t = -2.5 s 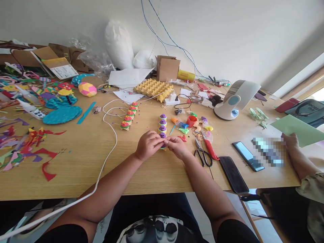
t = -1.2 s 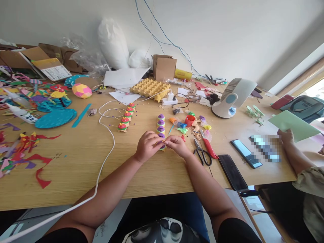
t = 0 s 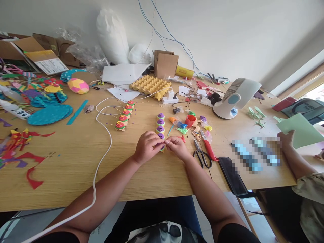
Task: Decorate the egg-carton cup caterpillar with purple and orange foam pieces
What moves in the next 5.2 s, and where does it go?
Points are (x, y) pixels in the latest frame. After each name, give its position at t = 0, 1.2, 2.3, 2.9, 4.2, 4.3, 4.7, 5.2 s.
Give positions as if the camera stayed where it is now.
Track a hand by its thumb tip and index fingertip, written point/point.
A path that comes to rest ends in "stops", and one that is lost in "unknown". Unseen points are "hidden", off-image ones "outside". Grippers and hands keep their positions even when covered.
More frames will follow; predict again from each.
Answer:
left hand: (164, 143)/(165, 142) (162, 144)/(163, 145) (157, 136)/(157, 136) (158, 137)/(158, 138) (156, 135)/(157, 136) (156, 134)/(157, 136) (157, 135)/(156, 136) (156, 134)/(154, 137)
right hand: (165, 141)/(167, 147) (163, 142)/(165, 148) (171, 135)/(172, 143) (168, 138)/(172, 141) (172, 133)/(174, 143) (172, 133)/(173, 142) (169, 137)/(172, 141) (169, 137)/(171, 141)

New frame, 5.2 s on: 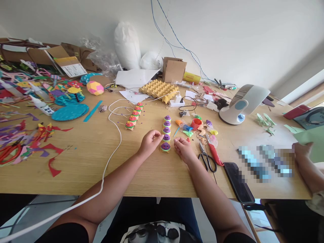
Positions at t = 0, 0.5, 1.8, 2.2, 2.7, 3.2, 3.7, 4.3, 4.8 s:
right hand: (175, 139)/(176, 142) (176, 137)/(174, 142) (176, 136)/(179, 147) (174, 139)/(173, 143) (172, 141)/(174, 144) (174, 138)/(173, 143) (184, 132)/(185, 138) (172, 135)/(172, 137) (171, 137)/(170, 136)

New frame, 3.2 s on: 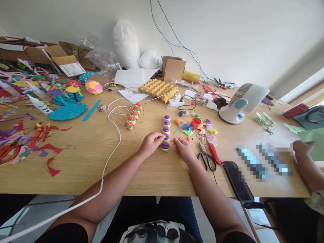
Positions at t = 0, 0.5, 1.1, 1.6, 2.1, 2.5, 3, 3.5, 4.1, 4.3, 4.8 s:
right hand: (174, 137)/(172, 142) (183, 131)/(185, 137) (171, 134)/(172, 136) (171, 136)/(170, 135) (169, 136)/(170, 137) (168, 137)/(170, 137) stops

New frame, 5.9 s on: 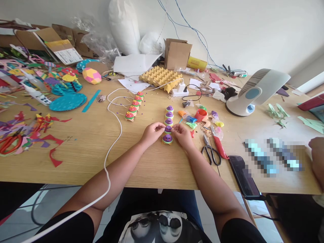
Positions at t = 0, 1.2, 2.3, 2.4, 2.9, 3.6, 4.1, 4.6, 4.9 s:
right hand: (171, 129)/(173, 129) (170, 132)/(172, 132) (177, 129)/(175, 126) (181, 128)/(179, 125) (175, 132)/(171, 131) (174, 129)/(172, 127) (171, 129)/(170, 127) stops

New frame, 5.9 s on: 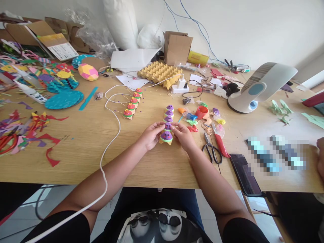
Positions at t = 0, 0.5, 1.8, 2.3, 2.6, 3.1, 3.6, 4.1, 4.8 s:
left hand: (165, 126)/(164, 124) (166, 126)/(165, 124) (165, 126)/(166, 124) (166, 127)/(166, 124) (167, 127)/(165, 124) (167, 128)/(165, 125) (167, 127)/(165, 125) (164, 127)/(165, 123) (158, 132)/(167, 126)
right hand: (170, 126)/(169, 125) (170, 127)/(170, 125) (170, 127)/(171, 126) (170, 127)/(170, 125) (170, 126)/(170, 125) (170, 127)/(169, 125) (170, 127)/(170, 125) (172, 126)/(169, 125) (173, 135)/(168, 128)

